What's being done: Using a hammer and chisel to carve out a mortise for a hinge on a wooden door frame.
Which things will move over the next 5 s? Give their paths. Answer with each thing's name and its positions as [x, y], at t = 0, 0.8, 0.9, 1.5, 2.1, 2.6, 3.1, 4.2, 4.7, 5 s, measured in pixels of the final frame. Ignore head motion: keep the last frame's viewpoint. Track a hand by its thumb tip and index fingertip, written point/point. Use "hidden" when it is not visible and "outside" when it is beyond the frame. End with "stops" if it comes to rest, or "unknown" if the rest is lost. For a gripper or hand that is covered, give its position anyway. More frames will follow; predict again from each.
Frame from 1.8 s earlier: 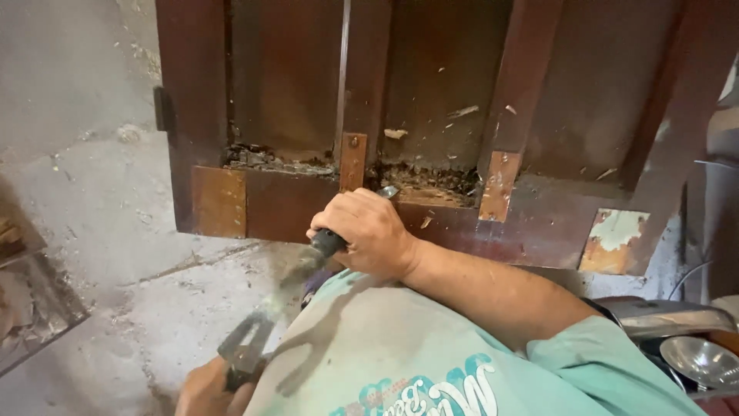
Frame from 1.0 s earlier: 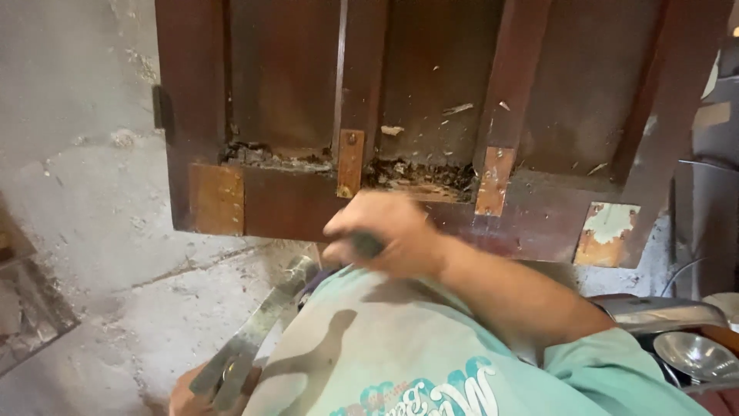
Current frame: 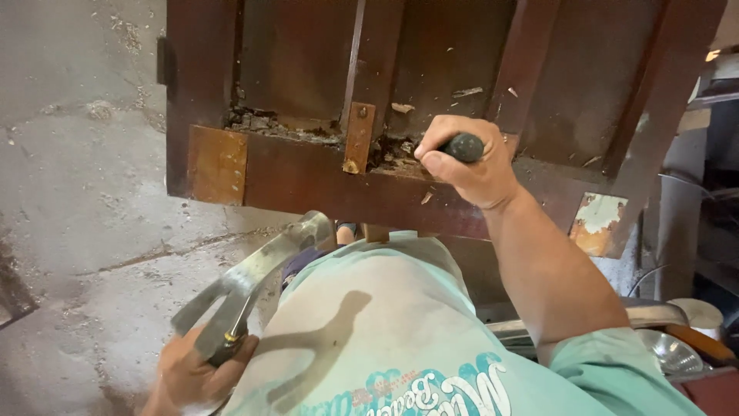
claw hammer with black and yellow grip: [242, 298] [346, 253] [352, 239] [305, 245] [298, 240] [308, 244] [320, 249] [339, 252] [279, 262] [288, 257]
chisel with black handle: [455, 149] [459, 180] [439, 194] [475, 181] [435, 161] [433, 169] [433, 178] [411, 199] [393, 242] [497, 176]
left hand: [248, 346]/[234, 348] [307, 306]/[289, 288] [307, 299]/[272, 300] [285, 322]/[277, 293] [277, 321]/[266, 297] [279, 321]/[269, 294] [284, 326]/[276, 298] [296, 317]/[268, 306] [261, 327]/[255, 316] [269, 326]/[257, 320]
right hand: [424, 158]/[421, 159] [402, 211]/[401, 203] [403, 219]/[403, 207] [442, 198]/[439, 187] [403, 182]/[399, 174] [400, 192]/[401, 185] [390, 207]/[387, 190] [388, 225]/[381, 214] [371, 258]/[368, 259] [463, 191]/[465, 179]

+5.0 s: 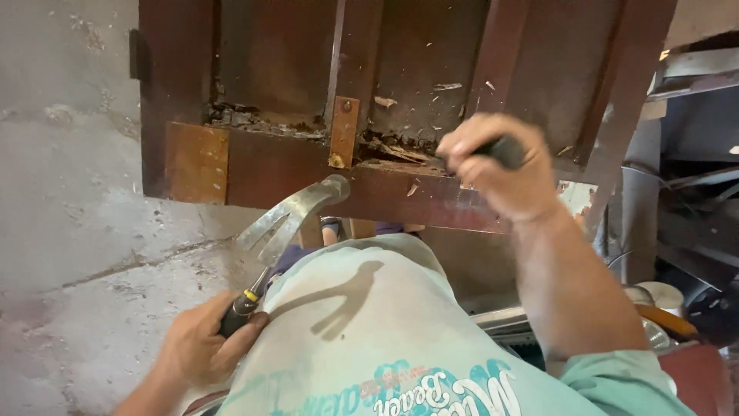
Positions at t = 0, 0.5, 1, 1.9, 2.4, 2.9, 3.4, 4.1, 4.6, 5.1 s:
claw hammer with black and yellow grip: [277, 252] [279, 249] [286, 240] [370, 217] [388, 238] [291, 235] [303, 234] [308, 233] [357, 218] [422, 201]
chisel with black handle: [487, 154] [458, 151] [458, 148] hidden hidden [436, 223] [500, 167] [490, 166] [481, 163] [486, 172]
left hand: [260, 322]/[247, 317] [265, 316]/[255, 311] [266, 310]/[253, 309] [313, 295]/[298, 266] [330, 305]/[320, 272] [269, 305]/[257, 292] [277, 306]/[252, 306] [279, 302]/[264, 295] [310, 294]/[301, 268] [360, 271]/[340, 251]
right hand: [455, 170]/[456, 159] [430, 169]/[432, 161] [433, 169]/[431, 157] [423, 198]/[408, 190] [450, 194]/[422, 182] [421, 257]/[412, 239] [487, 182]/[501, 154] [473, 181]/[481, 155] [461, 180]/[462, 167] [465, 174]/[460, 159]

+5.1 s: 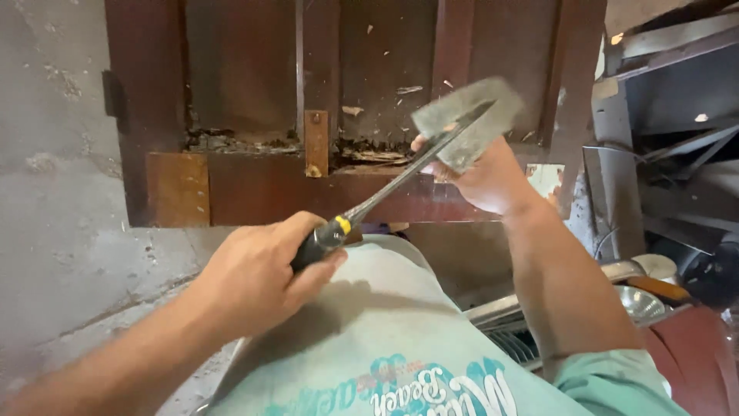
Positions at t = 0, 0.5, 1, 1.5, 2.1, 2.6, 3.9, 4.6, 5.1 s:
claw hammer with black and yellow grip: [387, 191] [371, 200] [295, 213] [301, 227] [357, 206] [360, 190] [352, 215] [293, 237] [281, 232]
chisel with black handle: [445, 159] [450, 164] [450, 168] [422, 151] [458, 135] [427, 151] [427, 178] [431, 180] [396, 150]
left hand: [337, 261]/[317, 246] [326, 267]/[301, 259] [277, 282]/[255, 290] [278, 295]/[270, 277] [315, 275]/[301, 256] [319, 263]/[295, 262] [314, 287]/[297, 276] [271, 301]/[264, 292] [264, 303]/[254, 299]
right hand: [426, 164]/[420, 151] [424, 180]/[419, 167] [435, 183]/[441, 154] [410, 165]/[411, 145] [417, 153]/[401, 150] [403, 166]/[402, 156] [408, 195]/[406, 184] [422, 198]/[428, 168] [389, 160]/[387, 143]

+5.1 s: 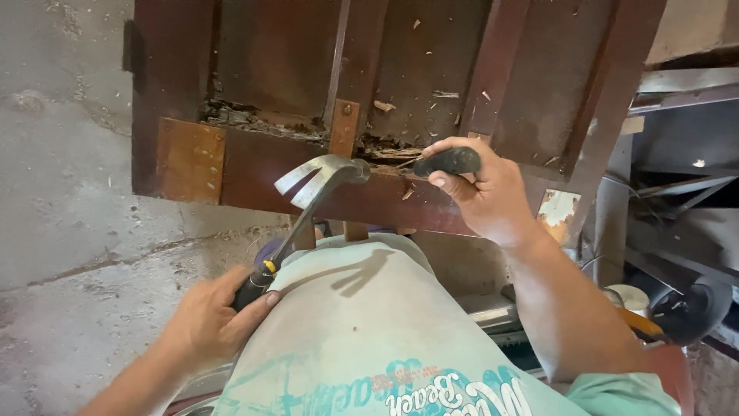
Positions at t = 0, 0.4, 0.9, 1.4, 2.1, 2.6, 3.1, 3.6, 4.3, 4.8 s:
claw hammer with black and yellow grip: [298, 225] [305, 225] [317, 230] [328, 231] [378, 199] [364, 191] [350, 212] [354, 205] [299, 205] [295, 216]
chisel with black handle: [441, 163] [432, 166] [436, 167] [433, 162] [444, 156] [440, 153] [436, 156] [441, 160] [425, 205] [458, 168]
left hand: [273, 299]/[261, 291] [277, 297]/[267, 286] [286, 302]/[278, 279] [292, 305]/[284, 282] [328, 280]/[312, 261] [320, 277]/[296, 275] [315, 283]/[294, 268] [311, 281]/[285, 276] [279, 288]/[268, 283] [273, 300]/[258, 299]
right hand: [432, 172]/[432, 154] [422, 182]/[417, 158] [424, 181]/[422, 157] [418, 180]/[417, 159] [423, 167]/[422, 161] [419, 166]/[422, 155] [417, 170]/[424, 170] [415, 175]/[413, 156] [409, 212]/[406, 194] [449, 183]/[457, 154]

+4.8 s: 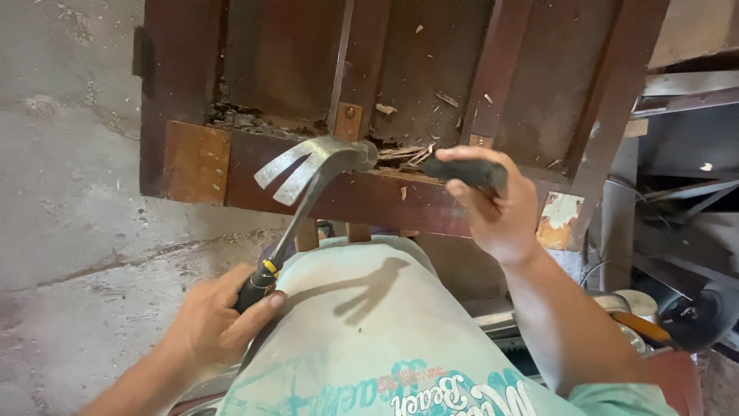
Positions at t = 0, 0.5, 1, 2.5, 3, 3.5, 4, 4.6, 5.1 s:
claw hammer with black and yellow grip: [298, 217] [297, 222] [334, 257] [283, 237] [281, 246] [284, 237] [303, 223] [296, 224] [281, 245]
chisel with black handle: [457, 170] [421, 164] [404, 183] [402, 228] [417, 158] [397, 137] [409, 130] [396, 173] [452, 146]
left hand: [275, 299]/[260, 298] [276, 303]/[257, 300] [292, 327]/[278, 311] [263, 314]/[248, 307] [266, 318]/[246, 319] [266, 312]/[251, 307] [280, 297]/[266, 282] [269, 304]/[260, 289] [262, 317]/[247, 314]
right hand: [448, 184]/[456, 156] [404, 180]/[406, 156] [412, 204]/[395, 175] [401, 238]/[388, 227] [400, 169]/[404, 148] [383, 154]/[384, 132] [382, 163]/[386, 166] [382, 187]/[382, 168] [442, 159]/[446, 132]

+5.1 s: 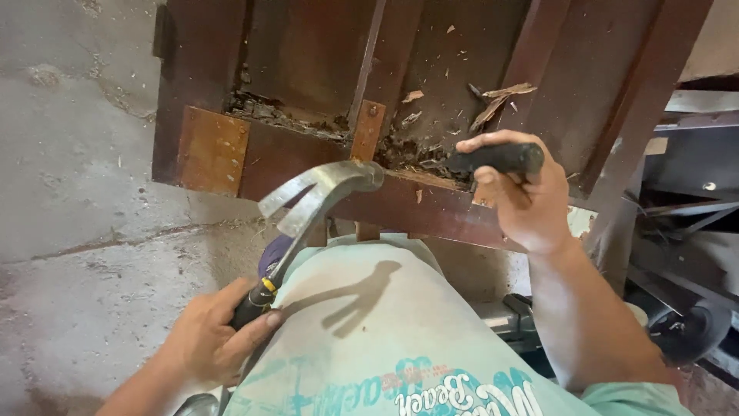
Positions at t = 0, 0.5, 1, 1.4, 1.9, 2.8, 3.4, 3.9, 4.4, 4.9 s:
claw hammer with black and yellow grip: [296, 243] [308, 237] [335, 227] [382, 229] [376, 234] [311, 229] [318, 232] [304, 228] [292, 231] [290, 231]
chisel with black handle: [490, 158] [472, 149] [470, 140] [473, 148] [445, 167] [476, 161] [446, 207] [459, 139] [422, 139] [413, 148]
left hand: [275, 316]/[257, 312] [292, 313]/[282, 298] [317, 302]/[308, 288] [352, 291]/[336, 273] [338, 291]/[315, 281] [292, 302]/[268, 299] [298, 301]/[279, 297] [289, 303]/[270, 303] [281, 305]/[268, 306] [271, 312]/[258, 306]
right hand: [479, 172]/[483, 143] [462, 161]/[457, 142] [454, 157]/[450, 142] [442, 171]/[438, 148] [451, 181]/[428, 160] [465, 176]/[463, 150] [441, 215]/[433, 195] [448, 154]/[448, 127] [410, 158]/[408, 132] [401, 163]/[400, 138]

